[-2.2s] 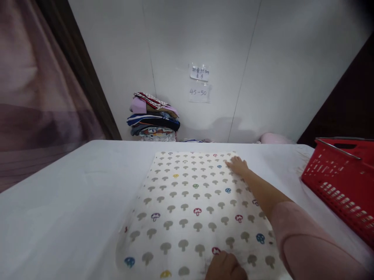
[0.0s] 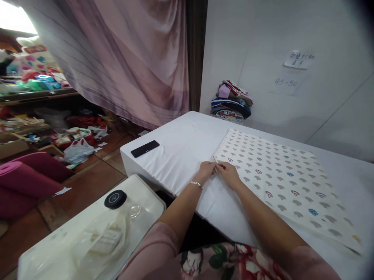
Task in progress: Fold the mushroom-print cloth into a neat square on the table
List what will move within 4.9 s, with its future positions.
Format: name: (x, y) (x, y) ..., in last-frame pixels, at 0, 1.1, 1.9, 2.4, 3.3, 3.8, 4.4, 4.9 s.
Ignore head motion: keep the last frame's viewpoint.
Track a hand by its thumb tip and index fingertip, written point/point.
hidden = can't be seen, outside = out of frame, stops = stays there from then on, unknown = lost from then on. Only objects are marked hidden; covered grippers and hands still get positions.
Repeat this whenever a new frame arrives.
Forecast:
left hand: (215, 163)/(216, 168) (214, 166)/(216, 167) (216, 163)/(216, 166) (216, 165)/(218, 165) (214, 164)/(212, 159) stops
right hand: (218, 165)/(215, 167) (217, 169)/(215, 170) (217, 168)/(215, 169) (218, 168)/(215, 169) (218, 168)/(215, 168) (217, 170)/(215, 169) (217, 174)/(214, 171) (217, 174)/(214, 169)

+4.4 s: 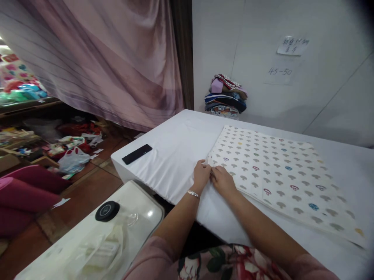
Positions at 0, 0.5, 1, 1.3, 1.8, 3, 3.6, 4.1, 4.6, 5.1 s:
left hand: (208, 167)/(205, 160) (211, 164)/(207, 161) (206, 166)/(206, 165) (206, 164)/(204, 160) (208, 165)/(206, 161) (226, 184)/(227, 182) (228, 186)/(228, 187) (228, 184)/(227, 184) (225, 181)/(224, 184) (227, 181)/(227, 181)
right hand: (213, 175)/(210, 172) (213, 175)/(210, 170) (236, 193)/(229, 186) (291, 220)/(281, 208) (362, 237)/(358, 236) (268, 202)/(263, 202) (258, 197)/(253, 199) (256, 197)/(253, 197) (256, 194)/(252, 194) (255, 194)/(252, 194)

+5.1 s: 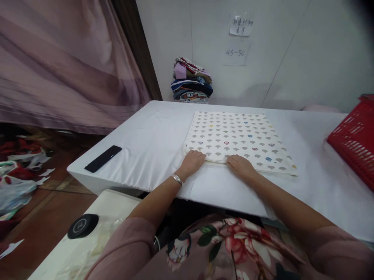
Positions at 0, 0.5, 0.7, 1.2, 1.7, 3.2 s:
left hand: (204, 159)/(204, 159) (204, 158)/(204, 160) (204, 161)/(203, 162) (203, 163)/(205, 162) (201, 161)/(203, 163) (197, 164)/(202, 163)
right hand: (228, 163)/(226, 164) (229, 161)/(225, 162) (229, 164)/(225, 165) (228, 166)/(225, 167) (229, 165)/(225, 165) (216, 160)/(209, 157)

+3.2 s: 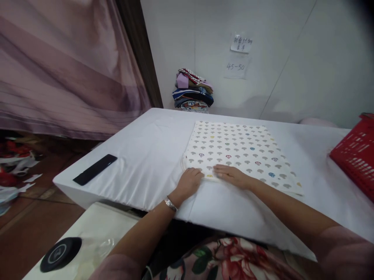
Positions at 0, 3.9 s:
mushroom-print cloth: (237, 151) (226, 146)
right hand: (218, 175)/(211, 170) (329, 193)/(324, 192)

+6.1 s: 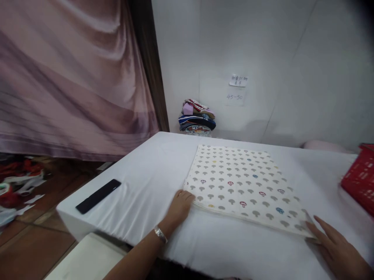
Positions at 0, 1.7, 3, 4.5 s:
mushroom-print cloth: (239, 178) (240, 197) (234, 180) (235, 181)
left hand: (187, 204)/(196, 200) (181, 196)/(185, 197) (198, 157)/(198, 158) (232, 161)/(229, 160)

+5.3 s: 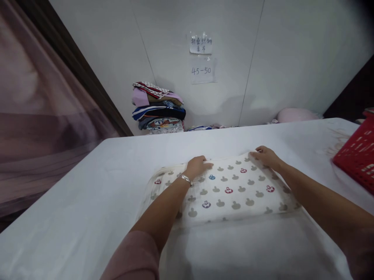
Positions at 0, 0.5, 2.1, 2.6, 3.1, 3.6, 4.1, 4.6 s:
mushroom-print cloth: (219, 189) (218, 188) (227, 194) (233, 215) (232, 213) (232, 202) (226, 207) (227, 204)
left hand: (212, 165)/(206, 164) (209, 160)/(206, 163) (145, 221)/(143, 217) (145, 241)/(144, 250) (164, 215)/(158, 201) (183, 193)/(173, 180) (183, 181)/(186, 178) (186, 182)/(188, 180)
right hand: (252, 152)/(254, 152) (252, 154)/(255, 151) (290, 198)/(294, 179) unknown

